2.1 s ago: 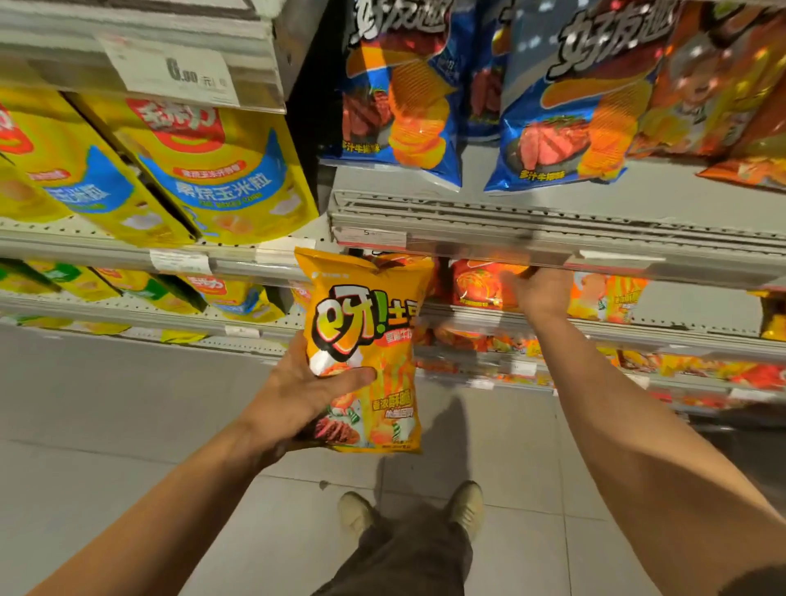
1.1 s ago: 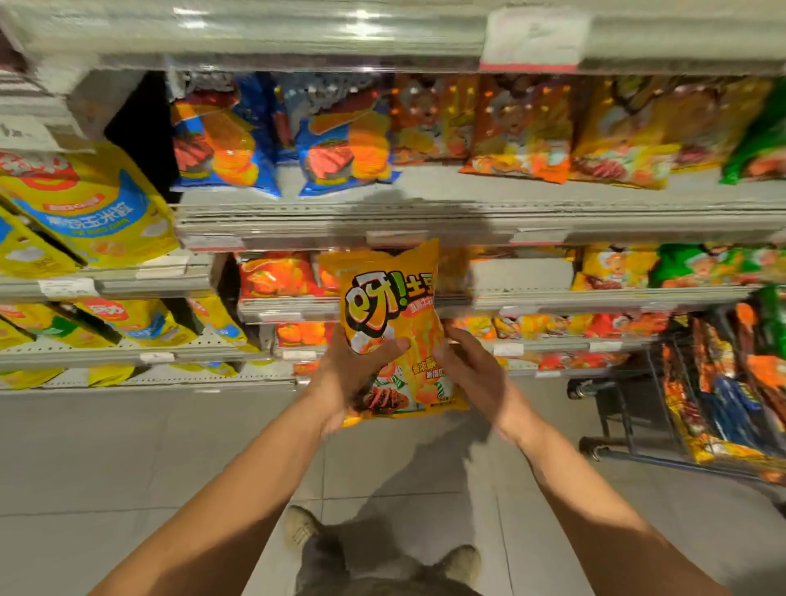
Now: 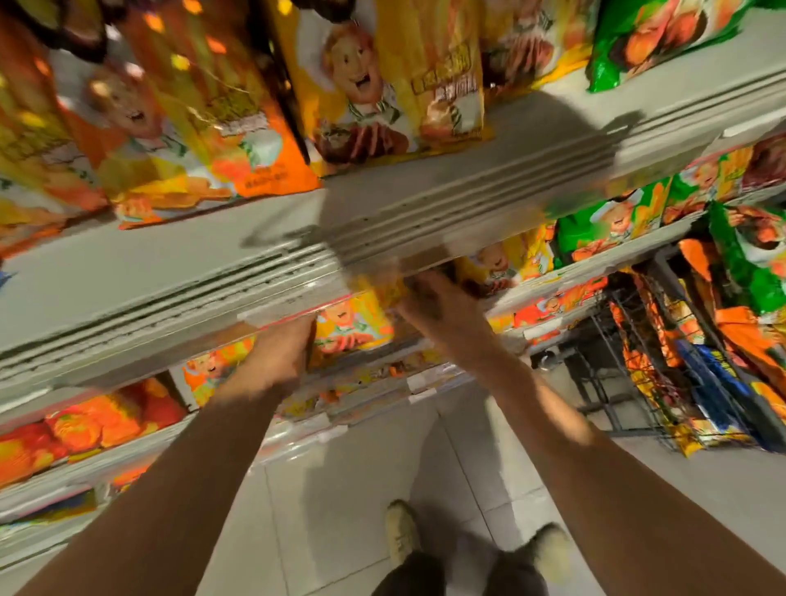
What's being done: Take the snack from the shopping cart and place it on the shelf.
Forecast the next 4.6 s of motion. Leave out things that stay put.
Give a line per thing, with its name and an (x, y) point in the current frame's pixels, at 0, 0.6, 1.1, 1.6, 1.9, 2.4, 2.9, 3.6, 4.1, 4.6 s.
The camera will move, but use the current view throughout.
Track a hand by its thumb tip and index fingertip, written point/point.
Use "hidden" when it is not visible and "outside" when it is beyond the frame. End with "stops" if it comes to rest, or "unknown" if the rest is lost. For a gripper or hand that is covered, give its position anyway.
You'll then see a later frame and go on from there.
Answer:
yellow potato snack bag: (356, 320) (333, 305) (346, 313) stops
left hand: (325, 304)/(334, 300) (316, 301)/(313, 297) (468, 355)/(429, 312) outside outside outside outside outside outside outside
right hand: (399, 307)/(406, 287) (397, 323)/(411, 325) (545, 352)/(536, 320) outside outside outside outside outside outside outside

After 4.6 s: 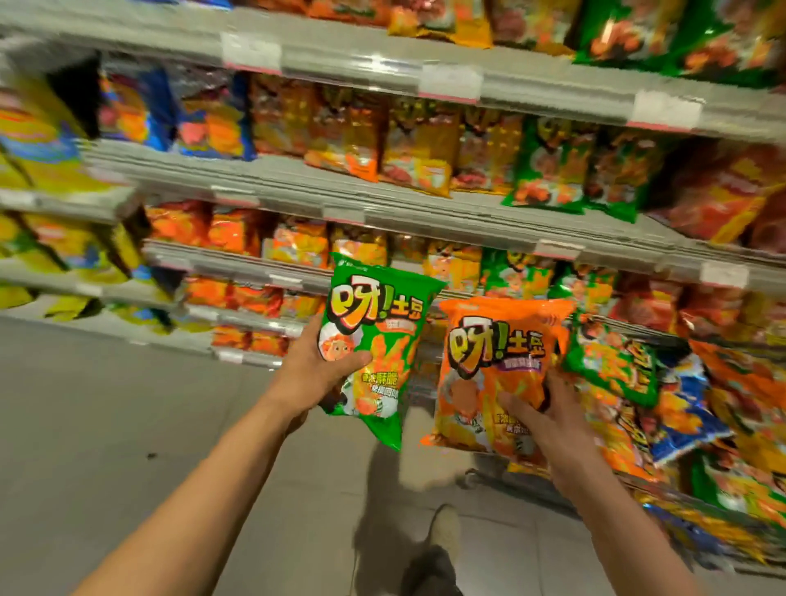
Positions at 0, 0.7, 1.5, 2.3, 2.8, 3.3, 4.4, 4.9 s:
green potato snack bag: (372, 347) (317, 361) (379, 293) (259, 215) (169, 197) (154, 183) (407, 182) (611, 186)
orange potato snack bag: (497, 379) (443, 372) (500, 293) (350, 147) (288, 142) (269, 141) (263, 142) (263, 142)
left hand: (367, 360)/(355, 328) (316, 373)/(307, 340) (378, 299)/(367, 279) (258, 226)/(241, 211) (169, 209)/(157, 198) (155, 191)/(142, 169) (401, 199)/(400, 169) (615, 187)/(604, 167)
right hand: (500, 392)/(516, 361) (449, 381)/(468, 347) (508, 290)/(517, 273) (360, 132)/(362, 133) (294, 136)/(306, 135) (278, 135)/(289, 147) (484, 218)/(485, 203) (660, 254)/(660, 240)

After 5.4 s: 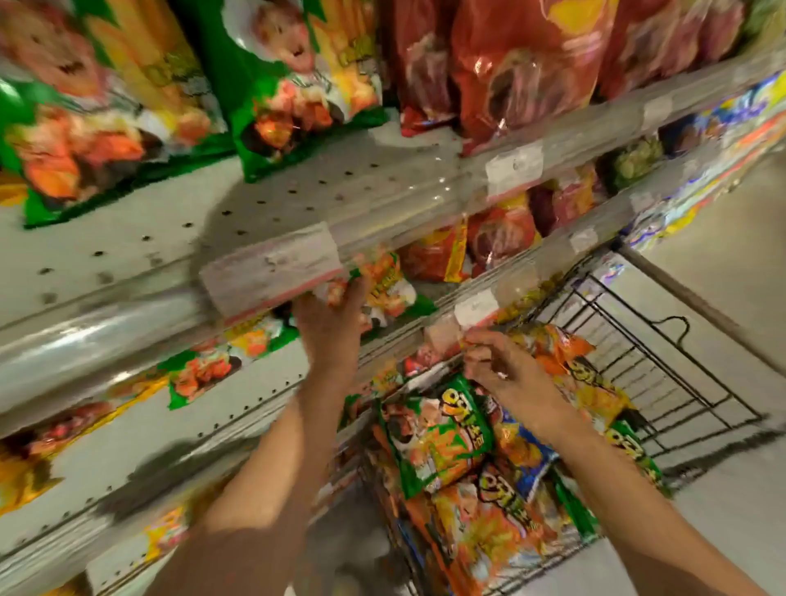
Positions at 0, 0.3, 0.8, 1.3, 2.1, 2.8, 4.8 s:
green potato snack bag: (375, 292) (359, 299) (344, 281) stops
orange potato snack bag: (553, 344) (553, 344) (553, 344) (560, 345) (565, 357) (403, 572) outside
yellow potato snack bag: (592, 391) (592, 391) (592, 391) (587, 397) (604, 416) (490, 499) (146, 563)
left hand: (363, 277)/(315, 268) (353, 281)/(331, 316) (392, 324)/(349, 338) (550, 339)/(530, 331) (583, 359)/(551, 347) outside/(368, 564) outside
right hand: (467, 366)/(461, 345) (517, 402)/(511, 389) (539, 421)/(529, 412) (609, 413)/(618, 401) (617, 412)/(612, 407) (515, 567)/(505, 518) outside/(91, 591)

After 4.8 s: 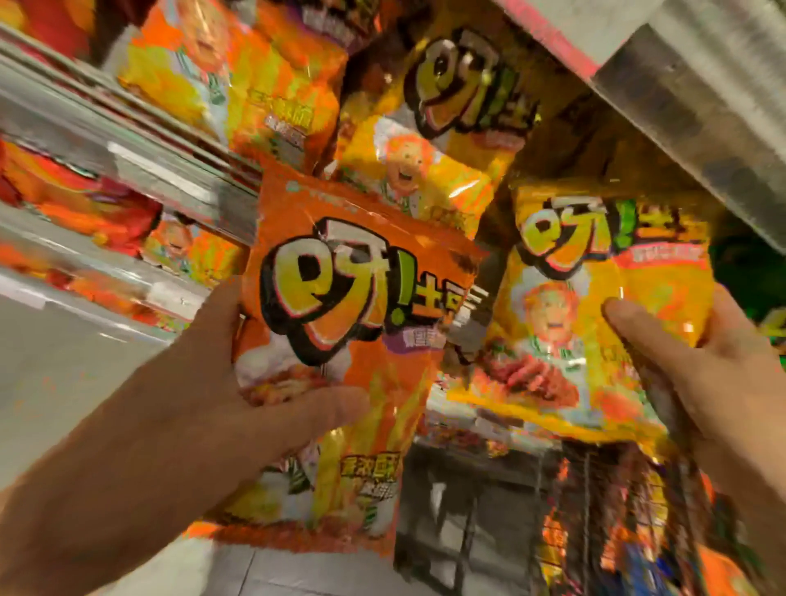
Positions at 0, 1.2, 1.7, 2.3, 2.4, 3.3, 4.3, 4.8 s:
yellow potato snack bag: (430, 141) (430, 141) (430, 141) hidden hidden hidden hidden (440, 118)
orange potato snack bag: (344, 369) (231, 332) (141, 270) hidden hidden hidden hidden (342, 375)
yellow potato snack bag: (589, 313) (582, 243) (561, 274) hidden hidden outside hidden hidden
left hand: (353, 417)/(309, 310) (322, 369)/(247, 206) (200, 354)/(116, 124) unknown
right hand: (620, 295)/(631, 272) (616, 239)/(624, 211) (571, 308)/(595, 250) unknown

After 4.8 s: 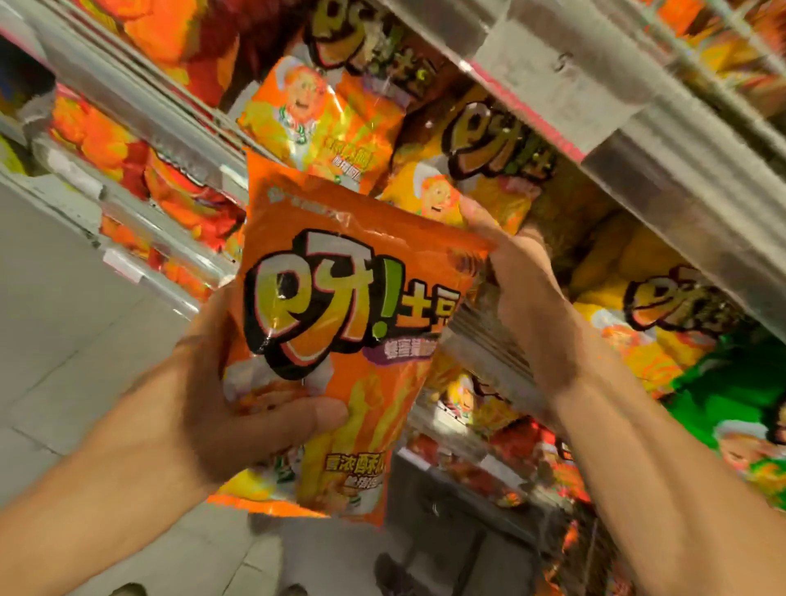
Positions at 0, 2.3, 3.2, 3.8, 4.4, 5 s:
yellow potato snack bag: (473, 172) (555, 269) stops
orange potato snack bag: (344, 344) (461, 174) (439, 153) (401, 206) stops
left hand: (353, 453)/(312, 327) (431, 222)/(426, 156) (414, 293)/(429, 216) (464, 421)/(480, 303) outside outside
right hand: (458, 196)/(480, 216) (427, 280)/(457, 227) (443, 197)/(444, 158) (621, 448)/(635, 381) outside outside

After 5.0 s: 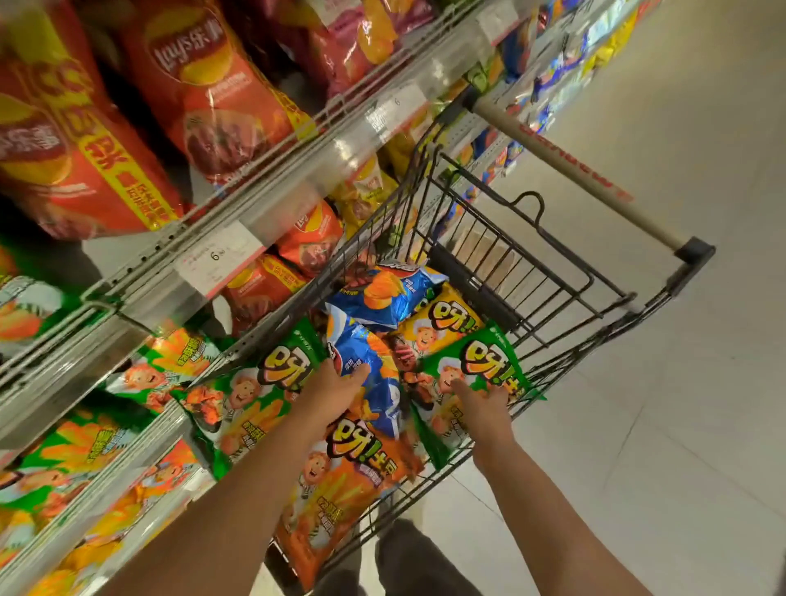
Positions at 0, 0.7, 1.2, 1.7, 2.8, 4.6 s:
blue chip bag: (366, 369) (345, 373) (285, 466) outside hidden hidden
green potato snack bag: (467, 387) (451, 375) (413, 408) outside outside hidden
left hand: (369, 363)/(335, 359) (356, 392)/(324, 354) (292, 511)/(270, 444) outside unknown
right hand: (452, 382)/(484, 386) (437, 377)/(438, 380) (427, 436)/(422, 381) outside outside unknown

